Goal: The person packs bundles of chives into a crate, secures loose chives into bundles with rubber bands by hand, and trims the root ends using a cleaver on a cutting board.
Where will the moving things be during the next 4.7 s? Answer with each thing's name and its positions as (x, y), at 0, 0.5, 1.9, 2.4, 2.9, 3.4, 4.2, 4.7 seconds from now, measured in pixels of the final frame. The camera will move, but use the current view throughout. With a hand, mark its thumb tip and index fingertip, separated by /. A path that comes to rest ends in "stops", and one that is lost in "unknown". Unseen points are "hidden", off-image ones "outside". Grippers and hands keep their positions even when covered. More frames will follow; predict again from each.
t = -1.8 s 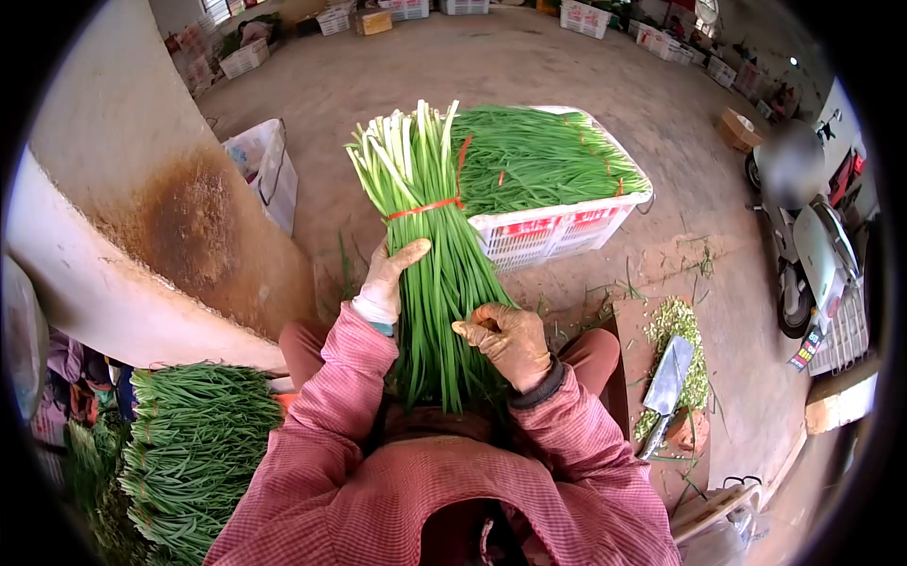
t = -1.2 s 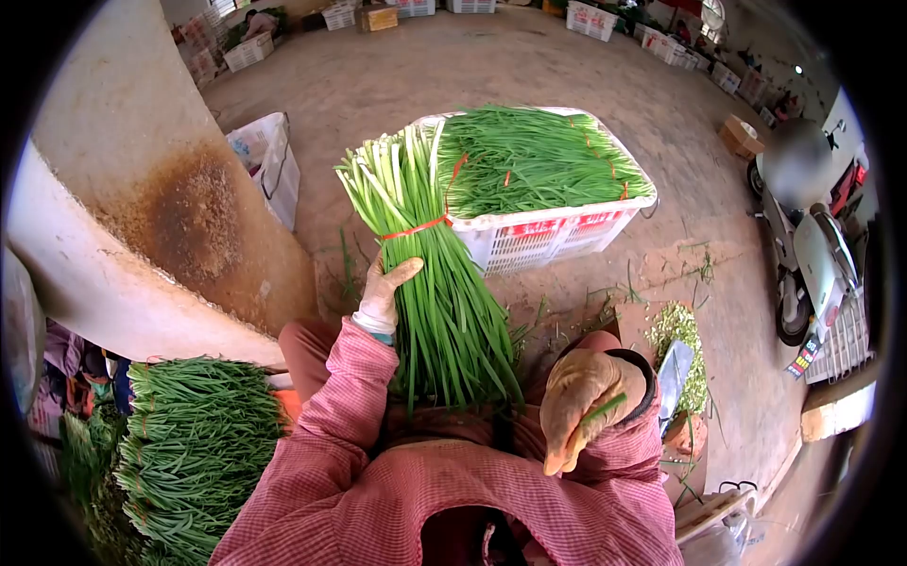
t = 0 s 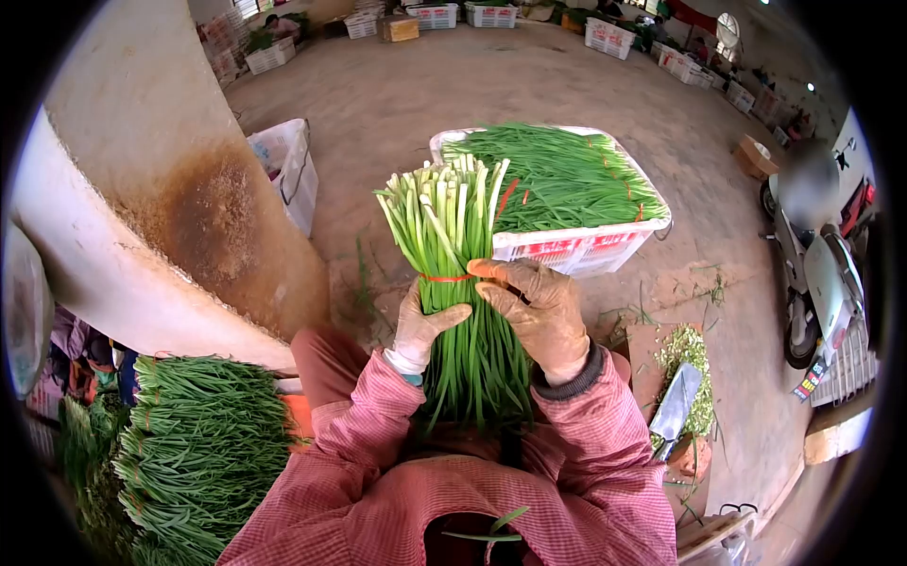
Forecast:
chive bundle with red band: (456, 290) (492, 304) (473, 309) (480, 304) (493, 286) (564, 241) (596, 274) (589, 322)
left hand: (468, 311)/(451, 272) (500, 338)/(482, 294) (481, 331)/(472, 301) (492, 331)/(482, 299) (501, 299)/(488, 267) (562, 278)/(541, 219) (585, 315)/(577, 253) (588, 347)/(585, 289)
right hand: (484, 305)/(479, 276) (535, 231)/(545, 218) (499, 301)/(499, 271) (506, 287)/(509, 280) (778, 81)/(769, 73) (636, 255)/(633, 256) (752, 265)/(739, 245) (658, 306)/(657, 281)

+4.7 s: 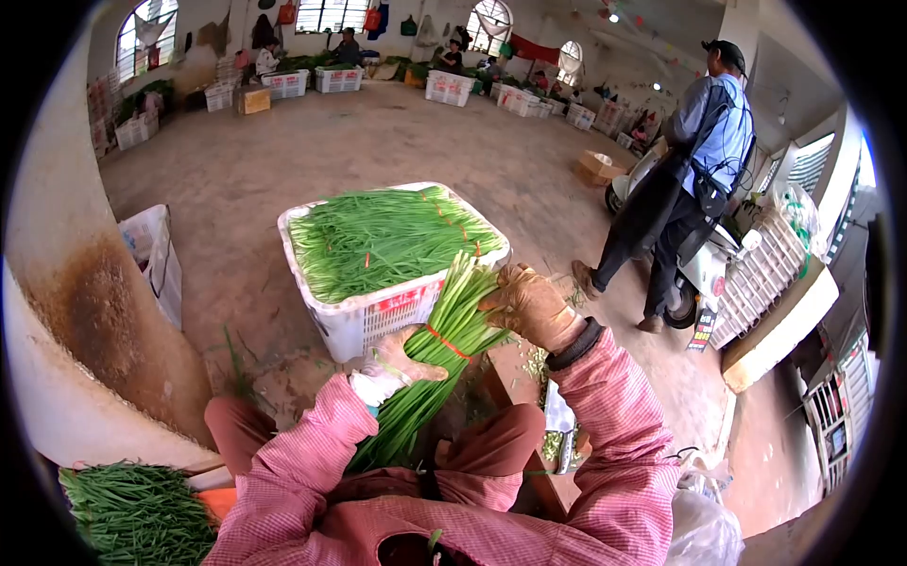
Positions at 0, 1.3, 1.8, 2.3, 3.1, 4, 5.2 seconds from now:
chive bundle with red band: (437, 354) (507, 330) (508, 356) (497, 354) (487, 344) (520, 352) (425, 439)
steel cleaver: (560, 410) (560, 410) (558, 402) (573, 394) (562, 393) (568, 366) (554, 369)
left hand: (444, 374)/(430, 328) (506, 353)/(509, 286) (534, 384)/(551, 354) (537, 400)/(553, 358) (542, 390)/(542, 370) (534, 360)/(539, 329) (408, 467)/(418, 435)
right hand: (492, 323)/(484, 303) (508, 356)/(510, 313) (552, 435)/(578, 417) (572, 420)/(574, 420) (559, 418)/(558, 425) (557, 385)/(575, 382) (497, 414)/(492, 395)

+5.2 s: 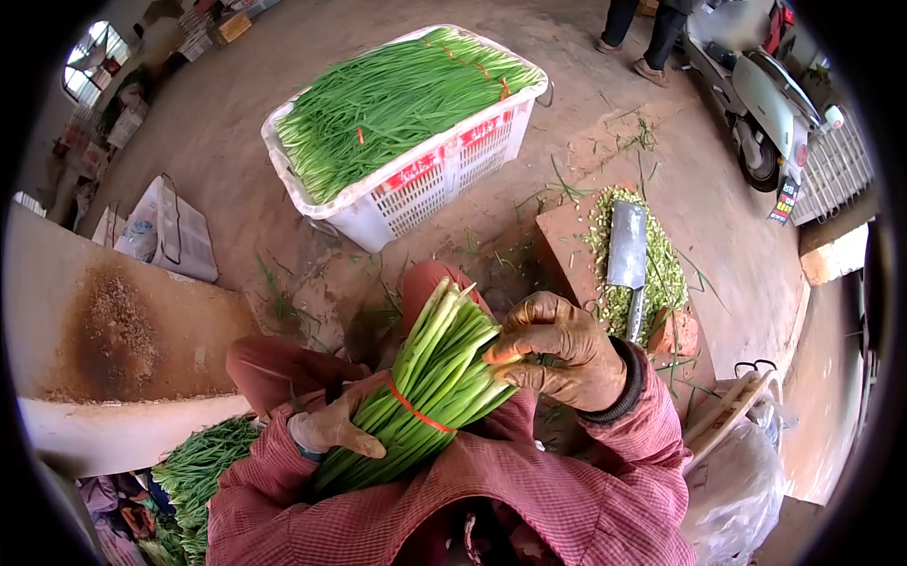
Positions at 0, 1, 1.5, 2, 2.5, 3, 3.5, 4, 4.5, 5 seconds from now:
chive bundle with red band: (418, 399) (408, 396) (377, 378) (368, 368) (374, 374) (372, 378) (367, 378) (375, 387) stops
left hand: (383, 456)/(419, 383) (380, 457)/(396, 378) (361, 435)/(380, 368) (369, 430)/(356, 358) (346, 423)/(360, 361) (339, 412)/(362, 368) (342, 421)/(354, 372) (355, 422)/(360, 374) (359, 417)/(367, 376) (359, 419)/(370, 379)
right hand: (505, 382)/(498, 352) (479, 355)/(486, 338) (574, 309)/(573, 265) (418, 333)/(412, 330) (432, 339)/(432, 344) (587, 272)/(598, 239) (483, 293)/(476, 306) (449, 338)/(442, 334) (394, 413)/(369, 396) (388, 423)/(359, 409)

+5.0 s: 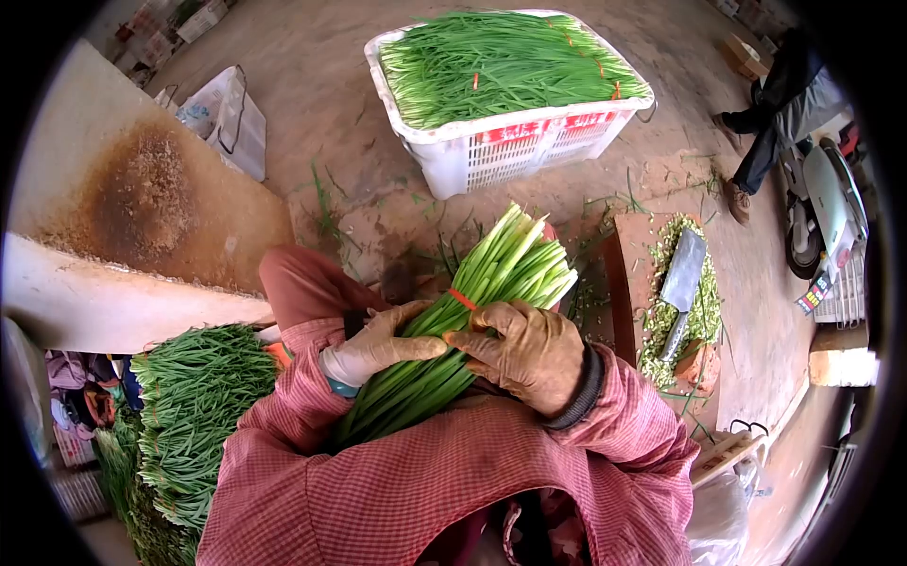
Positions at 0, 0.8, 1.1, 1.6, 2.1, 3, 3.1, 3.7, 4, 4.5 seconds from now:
chive bundle with red band: (453, 323) (458, 323) (452, 327) (429, 181) (496, 58) (332, 274) (336, 283) (334, 243) (337, 239) (285, 214)
left hand: (440, 346)/(447, 310) (438, 345)/(442, 308) (432, 348)/(433, 305) (445, 204)/(437, 104) (360, 241)/(442, 221) (307, 318)/(305, 294) (296, 323)/(294, 300) (289, 316)/(285, 288) (294, 311)/(292, 283) (261, 241)/(264, 217)
right hand: (478, 356)/(457, 331) (627, 294)/(653, 257) (569, 232)/(593, 179) (518, 99)/(478, 81) (443, 141)/(505, 67) (345, 293)/(344, 286) (369, 303)/(364, 299) (496, 204)/(505, 184) (426, 215)/(422, 194) (446, 302)/(447, 255)

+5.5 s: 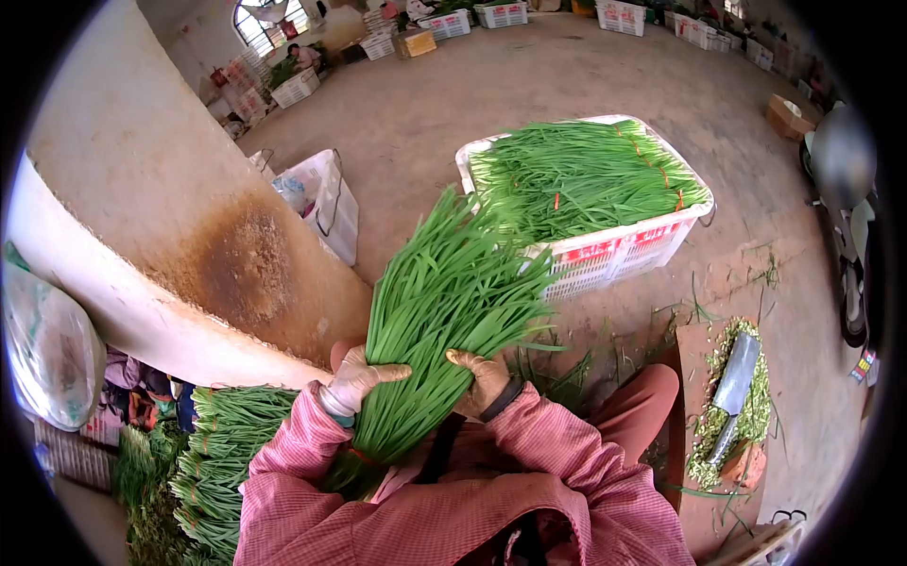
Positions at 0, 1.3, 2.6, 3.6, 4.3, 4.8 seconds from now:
chive bundle with red band: (432, 333) (450, 358) (442, 352) (458, 373) (452, 371) (448, 364)
left hand: (409, 371)/(411, 350) (400, 390)/(407, 359) (406, 379)/(407, 350) (442, 387)/(435, 350) (435, 396)/(429, 356) (434, 398)/(428, 358)
right hand: (449, 353)/(443, 345) (550, 344)/(570, 312) (466, 390)/(456, 368) (508, 431)/(502, 392) (499, 351)/(491, 333) (500, 319)/(503, 310)

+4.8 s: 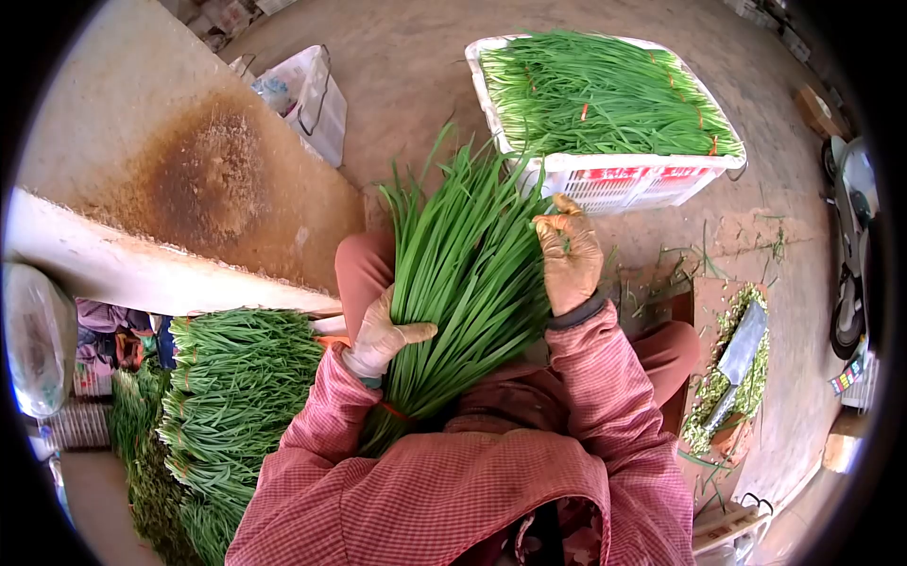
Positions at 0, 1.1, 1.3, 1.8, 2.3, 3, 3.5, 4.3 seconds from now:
chive bundle with red band: (453, 290) (450, 288) (447, 278) (440, 279) (472, 234) (557, 261) (338, 391) (446, 411)
left hand: (434, 332)/(428, 281) (445, 336)/(431, 282) (450, 338)/(436, 283) (431, 262)/(443, 246) (347, 263)/(339, 173) (549, 349)/(560, 226) (326, 457)/(359, 373) (422, 470)/(440, 399)
right hand: (523, 240)/(528, 230) (442, 315)/(445, 303) (448, 316)/(453, 310) (424, 375)/(381, 348) (436, 297)/(469, 173) (717, 95)/(676, 64) (511, 246)/(391, 239) (509, 313)/(510, 304)

